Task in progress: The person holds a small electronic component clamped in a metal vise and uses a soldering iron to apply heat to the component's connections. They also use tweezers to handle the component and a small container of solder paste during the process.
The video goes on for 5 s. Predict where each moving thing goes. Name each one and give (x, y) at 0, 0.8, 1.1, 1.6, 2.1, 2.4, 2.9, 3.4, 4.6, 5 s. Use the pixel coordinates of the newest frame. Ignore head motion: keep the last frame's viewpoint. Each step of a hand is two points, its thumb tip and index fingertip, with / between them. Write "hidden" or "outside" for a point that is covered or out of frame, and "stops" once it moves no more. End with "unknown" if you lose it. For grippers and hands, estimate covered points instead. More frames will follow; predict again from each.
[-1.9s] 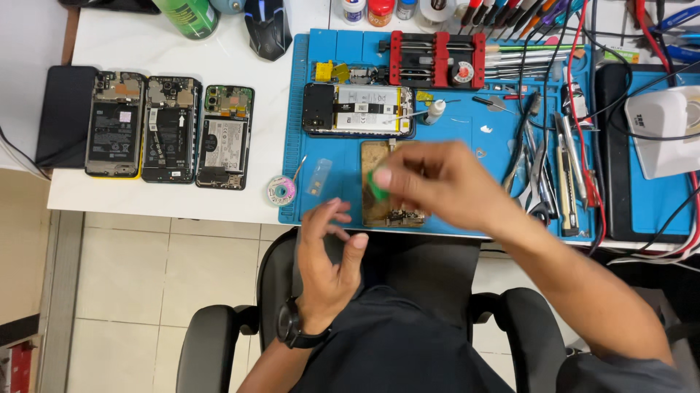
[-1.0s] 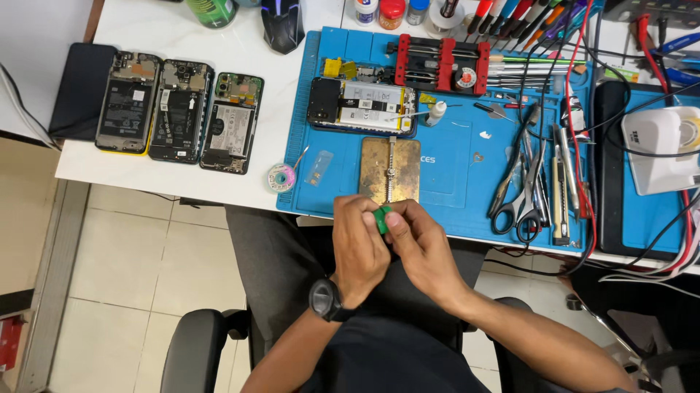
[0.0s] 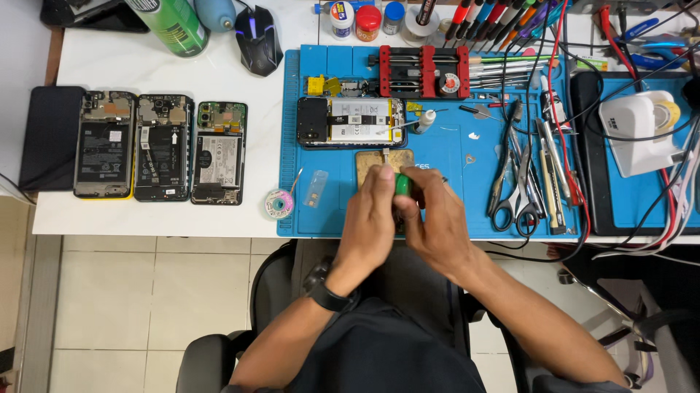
small green solder paste jar: (398, 186) (399, 191) (434, 189) (439, 192) (437, 191) (437, 191) (437, 191) (438, 191) (445, 191) (440, 187)
round green jar lid: (405, 184) (436, 157) stops
black curved-tip tweezers: hidden hidden hidden hidden hidden hidden hidden (580, 185) (473, 208) (489, 208)
left hand: (386, 177)/(401, 193) (406, 209)/(396, 190) (436, 207)/(444, 181) (437, 211)/(444, 189) (353, 213)/(357, 224) (342, 212)/(348, 226) (396, 206)/(392, 204) (437, 204)/(435, 185) (451, 197)/(443, 183) (447, 196)/(440, 179)
right hand: (400, 205)/(405, 176) (546, 141)/(548, 169) (517, 170)/(514, 167) (491, 162)/(489, 156) (467, 199)/(466, 195) (548, 182)/(545, 179) (540, 187)/(547, 183) (595, 194)/(598, 177) (470, 215)/(469, 208) (483, 210)/(480, 210)

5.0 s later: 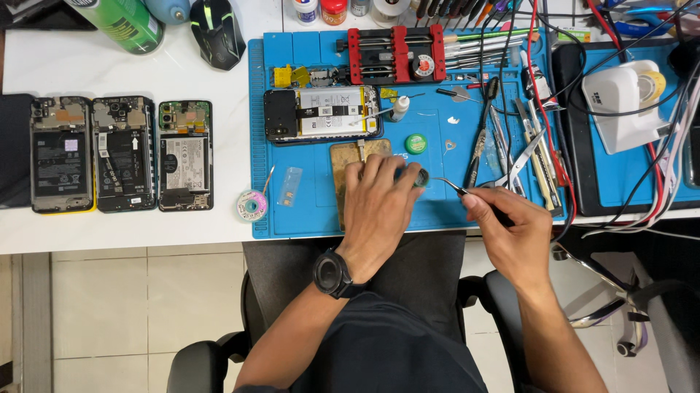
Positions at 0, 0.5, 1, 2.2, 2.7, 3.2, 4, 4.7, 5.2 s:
black curved-tip tweezers: (470, 196) (444, 196) (446, 199) (287, 238) (337, 227) (348, 227) (358, 224) stops
left hand: (426, 187)/(418, 169) (425, 190)/(411, 175) (425, 189)/(409, 179) (278, 241)/(293, 227) (341, 235)/(345, 229) (359, 232)/(362, 223) stops
right hand: (465, 200)/(461, 200) (440, 202)/(443, 194) (439, 200)/(440, 196) unknown

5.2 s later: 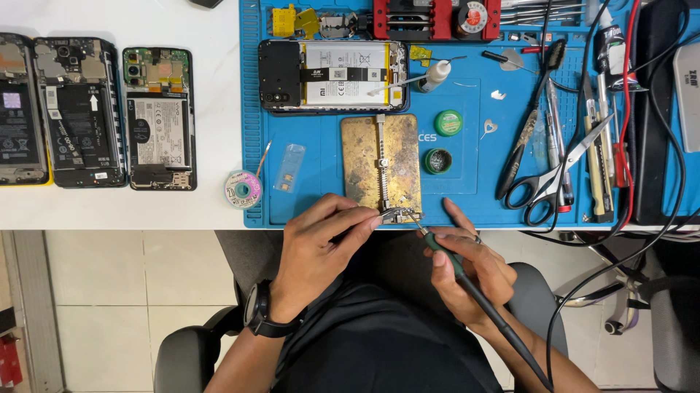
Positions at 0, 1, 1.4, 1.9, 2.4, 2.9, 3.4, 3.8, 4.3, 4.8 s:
black curved-tip tweezers: (373, 218) (373, 217) (374, 212) (362, 204) (358, 203) (363, 207) (368, 203) stops
soldering iron with green grip: (462, 278) (461, 278) (535, 260) (522, 201) (509, 140) (495, 77) (513, 242) stops
small white flux bottle: (435, 75) (435, 75) (435, 75) (435, 75) (435, 75) (450, 75) (457, 232) (455, 221) stops
left hand: (376, 226)/(378, 220) (375, 226)/(377, 220) (375, 222)/(377, 212) (360, 218)/(369, 209) (357, 216)/(367, 207) (360, 218)/(367, 207) stops
right hand: (440, 262)/(439, 250) (444, 262)/(443, 248) (510, 245)/(529, 230) unknown

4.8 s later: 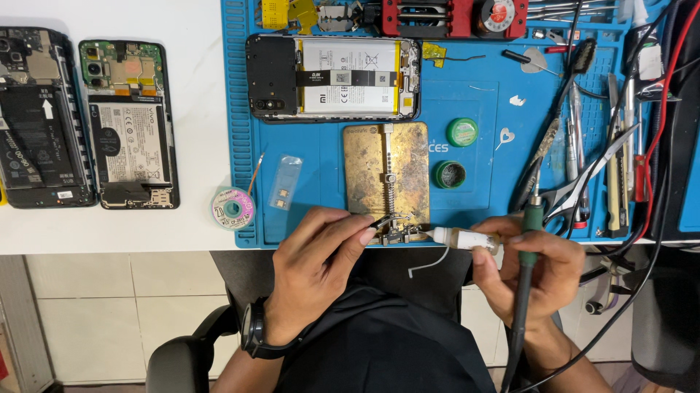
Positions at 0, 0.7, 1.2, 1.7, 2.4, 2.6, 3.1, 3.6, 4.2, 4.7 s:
black curved-tip tweezers: (375, 224) (375, 228) (381, 239) (383, 236) stops
soldering iron with green grip: (527, 265) (553, 107) (564, 117) (496, 301) (475, 300) stops
small white flux bottle: (466, 239) (492, 76) (482, 84) stops
left hand: (369, 240)/(372, 223) (368, 242)/(372, 230) (377, 249)/(381, 240) (378, 247)/(380, 238) stops
right hand: (482, 259)/(521, 249) (497, 100)/(537, 79) (498, 113)/(560, 93) (475, 294)/(476, 270) (451, 279)/(451, 272) stops

